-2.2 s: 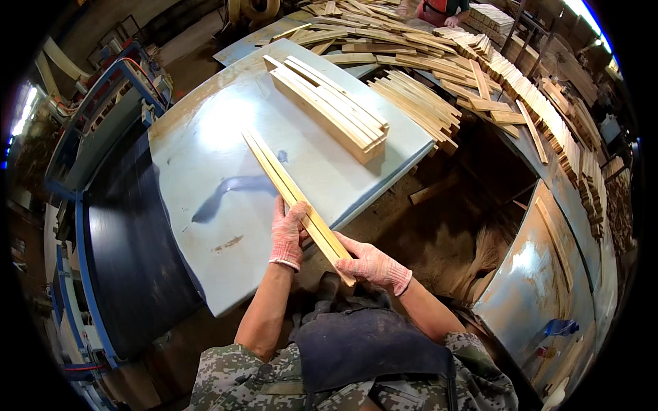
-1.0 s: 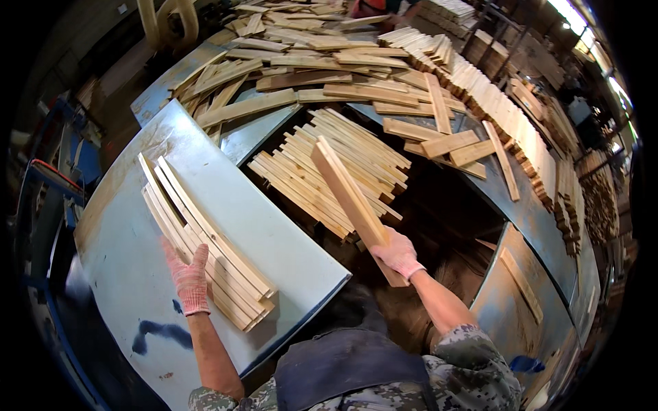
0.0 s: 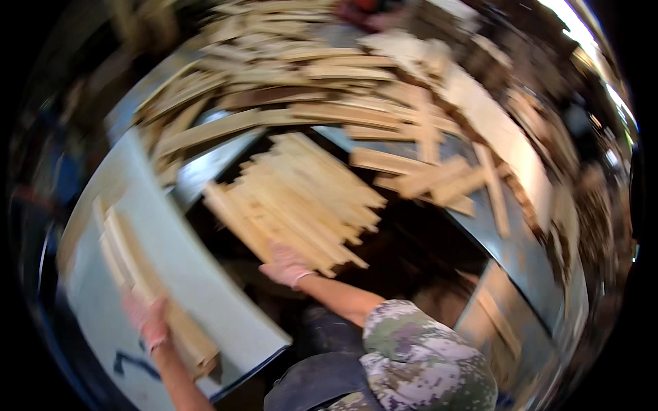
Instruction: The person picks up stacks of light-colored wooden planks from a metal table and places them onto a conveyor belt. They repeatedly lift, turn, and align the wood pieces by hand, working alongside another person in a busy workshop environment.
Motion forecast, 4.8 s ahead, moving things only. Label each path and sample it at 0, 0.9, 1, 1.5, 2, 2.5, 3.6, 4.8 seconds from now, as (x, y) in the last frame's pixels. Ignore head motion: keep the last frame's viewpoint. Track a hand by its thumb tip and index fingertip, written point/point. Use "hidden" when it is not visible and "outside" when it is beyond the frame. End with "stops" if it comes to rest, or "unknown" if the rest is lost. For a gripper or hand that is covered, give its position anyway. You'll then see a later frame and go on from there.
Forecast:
knotty wooden plank: (493, 190) (493, 190) (493, 190) (488, 186) (477, 187) (412, 129) hidden hidden
yellowish wooden plank: (460, 185) (460, 185) (460, 185) (460, 185) (460, 185) (460, 185) (412, 90) (399, 94)
pale wooden plank: (432, 177) (432, 177) (432, 177) (437, 177) (438, 176) (436, 183) (399, 99) (412, 108)
left hand: (161, 301)/(129, 288) (292, 267)/(277, 240) (373, 245)/(364, 219) (439, 210)/(439, 185) (434, 211)/(429, 175) (423, 189)/(403, 168) (379, 114)/(370, 103) (494, 166)/(481, 152)
right hand: (266, 267)/(276, 241) (430, 279)/(438, 273) (454, 260)/(464, 254) (491, 228)/(505, 218) (487, 231)/(501, 217) (456, 206)/(444, 214) (429, 128)/(419, 129) (520, 208)/(531, 205)

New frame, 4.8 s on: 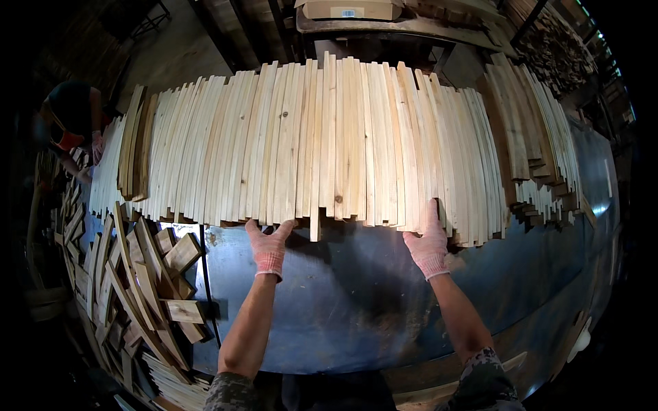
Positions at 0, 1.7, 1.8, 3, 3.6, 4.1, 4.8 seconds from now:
wide batch of wooden planks: (339, 144) (343, 314) (345, 315) (306, 342) outside outside outside
left hand: (292, 223)/(256, 217) (266, 371)/(245, 352) (259, 362)/(240, 343) (241, 385)/(239, 364) outside outside unknown
right hand: (407, 231)/(435, 199) (403, 375)/(420, 354) (409, 366)/(424, 347) (425, 323)/(412, 311) outside outside outside

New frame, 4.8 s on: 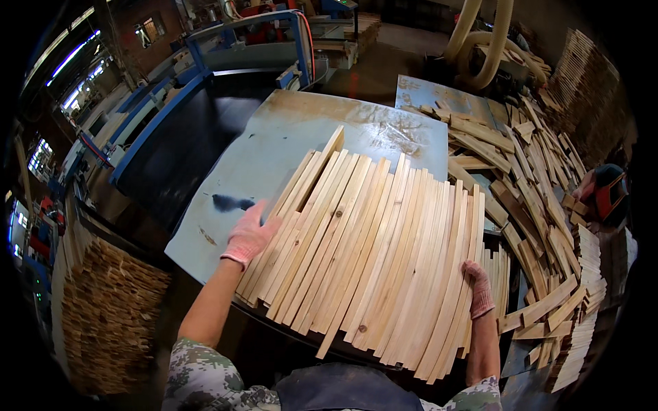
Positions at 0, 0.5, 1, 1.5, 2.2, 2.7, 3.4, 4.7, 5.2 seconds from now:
small stack of wooden planks: (291, 203) (244, 196) (185, 166) (156, 146) (146, 145) (147, 146) (148, 149) hidden hidden
wide batch of wooden planks: (380, 262) (288, 230) (178, 186) (148, 159) (133, 149) (134, 147) (155, 155) (138, 164) hidden
left hand: (284, 217)/(270, 204) (225, 215)/(217, 202) (168, 176)/(167, 165) (147, 162)/(145, 153) (121, 178)/(128, 165) (121, 180)/(129, 161) (142, 142)/(147, 135) (158, 228)/(171, 227) (241, 330)/(258, 330)
right hand: (468, 267)/(469, 269) (417, 250)/(417, 251) (267, 197)/(269, 197) (205, 166)/(210, 165) (185, 154)/(194, 156) (173, 164)/(191, 166) (170, 168)/(185, 165) (154, 254)/(171, 247) (247, 379)/(258, 372)

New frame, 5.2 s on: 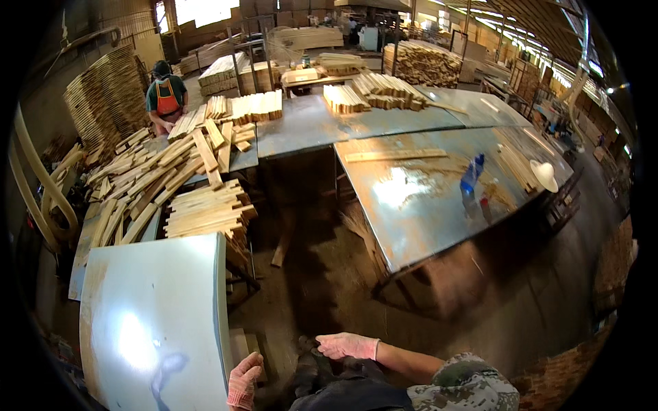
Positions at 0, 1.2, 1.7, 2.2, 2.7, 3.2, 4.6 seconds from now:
wide batch of wooden planks: (257, 107) (257, 107) (257, 107) (262, 105) (270, 107) (281, 103) (298, 124)
left hand: (261, 368)/(259, 358) (285, 147)/(281, 151) (253, 124)/(244, 130) (244, 123)/(238, 129) (255, 110)/(250, 117) (268, 114)/(261, 117) (273, 136)/(271, 144)
right hand: (325, 342)/(316, 341) (322, 150)/(321, 154) (299, 121)/(305, 128) (283, 112)/(287, 116) (292, 101)/(296, 108) (308, 108)/(312, 115) (331, 122)/(330, 127)

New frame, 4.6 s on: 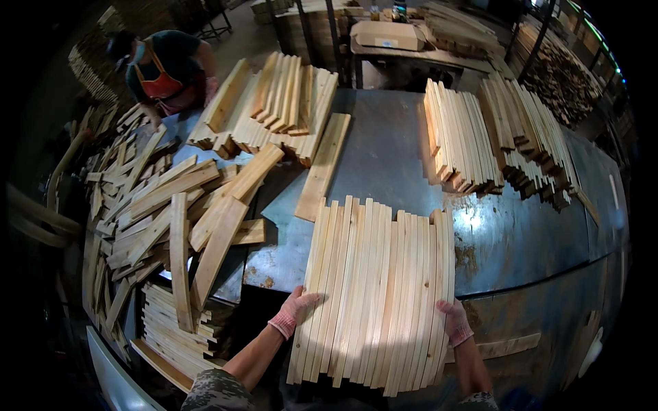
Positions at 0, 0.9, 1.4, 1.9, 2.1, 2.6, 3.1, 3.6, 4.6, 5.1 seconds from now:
wide batch of wooden planks: (375, 296) outside outside hidden hidden hidden hidden hidden hidden hidden
left hand: (318, 293)/(316, 286) outside outside unknown
right hand: (441, 302)/(436, 294) (164, 388)/(165, 378) outside outside outside unknown

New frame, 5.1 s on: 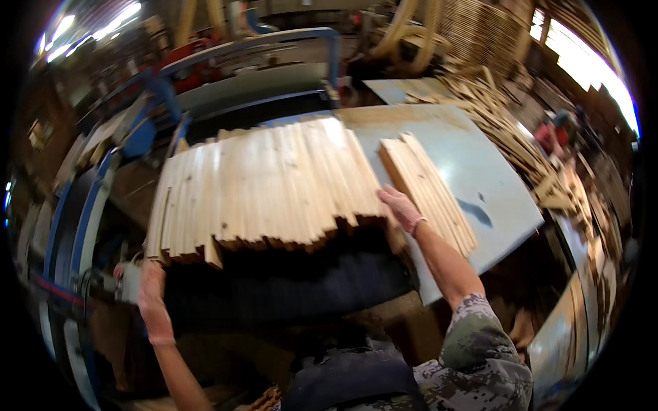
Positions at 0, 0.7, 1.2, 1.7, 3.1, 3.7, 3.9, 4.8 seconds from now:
wide batch of wooden planks: (334, 177) (336, 134) hidden hidden hidden hidden hidden hidden
long pale wooden plank: hidden hidden hidden (541, 202) (541, 202) (542, 202) (546, 197) (561, 195)
left hand: (159, 278)/(155, 264) (391, 344)/(399, 337) (462, 327)/(462, 330) (514, 311)/(505, 320) (559, 252)/(552, 250) (535, 212)/(531, 202) (539, 205)/(536, 194) (554, 205)/(555, 193)
right hand: (379, 193)/(385, 189) (418, 313)/(412, 298) (458, 332)/(448, 321) (496, 330)/(488, 329) (563, 290)/(562, 290) (553, 231)/(550, 232) (546, 224)/(545, 226) (570, 239)/(566, 241)

